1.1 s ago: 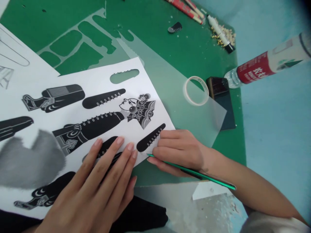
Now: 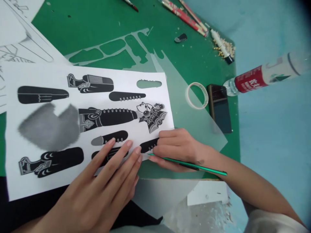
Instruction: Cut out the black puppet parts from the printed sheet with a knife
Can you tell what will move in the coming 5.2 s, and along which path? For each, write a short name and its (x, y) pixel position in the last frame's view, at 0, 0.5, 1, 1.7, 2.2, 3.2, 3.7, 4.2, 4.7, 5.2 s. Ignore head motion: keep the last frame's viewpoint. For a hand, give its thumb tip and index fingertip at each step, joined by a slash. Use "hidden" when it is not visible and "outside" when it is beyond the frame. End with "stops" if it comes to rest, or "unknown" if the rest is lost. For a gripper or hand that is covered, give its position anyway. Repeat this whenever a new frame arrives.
white sheet printed with black puppet parts: (90, 123) (88, 121) (90, 120) (109, 109) (109, 105) (112, 106) (112, 105) (113, 106) stops
green craft knife: (187, 164) (187, 167) (189, 169) (185, 179) (185, 175) (188, 178) (190, 182) stops
translucent plastic sheet with cutouts: (136, 120) (138, 121) (138, 122) (145, 127) stops
left hand: (130, 176)/(140, 159) (130, 176)/(139, 156) (129, 179)/(138, 157) (131, 176)/(136, 150) (133, 177)/(137, 153) (134, 185)/(137, 157) (132, 185)/(137, 158) (130, 186)/(137, 159) (127, 188)/(135, 162) (126, 187)/(135, 162)
right hand: (152, 157)/(161, 161) (152, 159)/(160, 163) (153, 161)/(162, 166) (149, 167)/(155, 170) (149, 162)/(158, 167) (151, 167)/(160, 169) (152, 169)/(160, 172) (152, 170)/(163, 173) (152, 171)/(161, 174) (154, 172)/(163, 176)

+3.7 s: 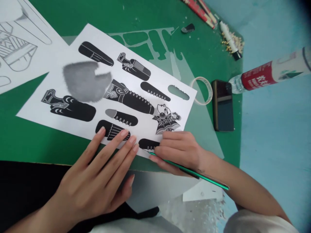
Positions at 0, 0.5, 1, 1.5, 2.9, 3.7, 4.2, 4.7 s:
white sheet printed with black puppet parts: (116, 94) (117, 95) (118, 96) (118, 96) (118, 95) (123, 91) (118, 91) (118, 90)
green craft knife: (188, 171) (189, 171) (188, 172) (189, 172) (207, 149) (212, 126) (209, 127) (208, 127)
left hand: (132, 172)/(138, 146) (129, 172)/(137, 146) (126, 173)/(136, 149) (125, 173)/(135, 149) (123, 172)/(135, 150) (149, 171)/(159, 151) (151, 170)/(161, 156) (151, 170)/(161, 156)
right hand: (151, 157)/(159, 161) (152, 158)/(162, 162) (151, 160)/(160, 164) (153, 161)/(162, 165) (170, 145)/(174, 152) (182, 116)/(180, 129) (177, 116)/(182, 130) (176, 119)/(182, 129)

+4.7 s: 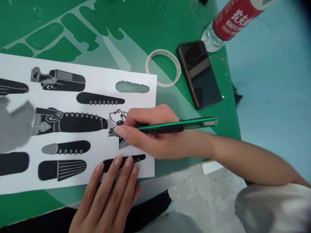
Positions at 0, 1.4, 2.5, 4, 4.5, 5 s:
white sheet printed with black puppet parts: (49, 121) (51, 122) (49, 124) (54, 132) stops
green craft knife: (165, 127) (196, 165) (196, 165) (198, 170) stops
left hand: (133, 184)/(137, 168) (138, 188)/(143, 165) (137, 186)/(142, 164) (148, 182)/(146, 153) stops
right hand: (113, 138)/(136, 141) (154, 165)/(155, 159) (156, 161)/(163, 162) (161, 157)/(166, 158) (162, 156)/(167, 160) (163, 156)/(168, 161)

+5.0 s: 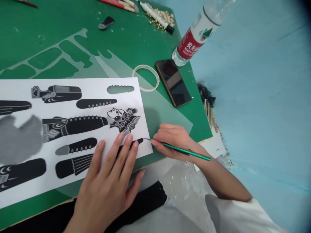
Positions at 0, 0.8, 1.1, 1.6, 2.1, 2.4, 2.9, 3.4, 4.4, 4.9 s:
white sheet printed with black puppet parts: (57, 128) (57, 128) (56, 128) (57, 127) (58, 127) (57, 127) (57, 127) (58, 129) (71, 119) (68, 134)
green craft knife: (178, 149) (177, 165) (172, 172) (171, 173) (170, 176) (167, 179) (166, 182) (169, 180) (193, 149) (188, 128)
left hand: (142, 169)/(138, 143) (148, 168)/(141, 140) (145, 166)/(142, 140) (146, 167)/(142, 140) (145, 167)/(142, 140) (134, 169)/(141, 141) (133, 170)/(141, 140) (138, 168)/(142, 138) (54, 87)/(39, 83) unknown
right hand: (152, 142)/(157, 148) (151, 142)/(158, 157) (151, 145)/(153, 158) (151, 146)/(151, 158) (150, 148)/(151, 159) (150, 147)/(150, 160) (151, 147)/(150, 162) (151, 144)/(152, 159) (177, 127)/(170, 143) (168, 113)/(166, 132)

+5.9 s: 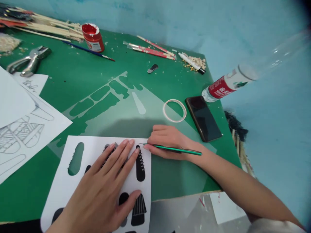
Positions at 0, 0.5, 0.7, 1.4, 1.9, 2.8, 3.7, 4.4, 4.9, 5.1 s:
white sheet printed with black puppet parts: (101, 191) (102, 185) (101, 185) (101, 187) (100, 188) (99, 190) (96, 194) (94, 198) (93, 201) (93, 201)
green craft knife: (171, 149) (174, 150) (173, 150) (173, 156) (170, 161) (169, 171) (168, 173) (164, 177) (162, 182) (163, 184)
left hand: (139, 187)/(140, 151) (141, 186)/(141, 149) (141, 186)/(141, 150) (141, 185)/(140, 149) (140, 186)/(140, 149) (138, 186)/(140, 149) (138, 186)/(140, 150) (136, 186)/(138, 151) (133, 184)/(138, 151) (130, 183)/(138, 150)
right hand: (145, 145)/(152, 150) (144, 147)/(153, 153) (144, 148)/(153, 154) (145, 148)/(155, 154) (145, 149)/(154, 158) (145, 151)/(152, 161) (146, 151)/(153, 164) (145, 152)/(150, 164) (145, 155)/(149, 168) (144, 154)/(149, 169)

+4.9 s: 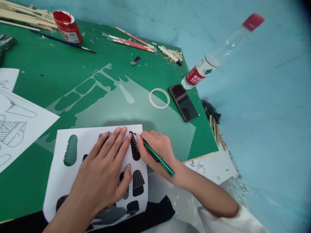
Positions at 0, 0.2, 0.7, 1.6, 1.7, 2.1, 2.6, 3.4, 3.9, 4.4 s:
white sheet printed with black puppet parts: (98, 175) (99, 175) (99, 175) (100, 175) (100, 175) (76, 158) stops
green craft knife: (155, 155) (156, 156) (156, 158) (163, 153) (168, 148) (172, 140) (172, 135) (170, 134) hidden hidden
left hand: (131, 163)/(132, 134) (128, 163)/(132, 135) (128, 163)/(132, 135) (128, 164)/(131, 135) (129, 163)/(131, 135) (130, 159)/(131, 133) (122, 151)/(130, 126) (121, 144)/(140, 126) (116, 149)/(133, 145) (113, 153)/(131, 152)
right hand: (138, 136)/(144, 148) (138, 136)/(143, 148) (139, 137)/(145, 150) (143, 134)/(151, 149) (147, 131)/(153, 147) (154, 123)/(154, 140) (156, 118)/(154, 135) (155, 112)/(151, 134) unknown

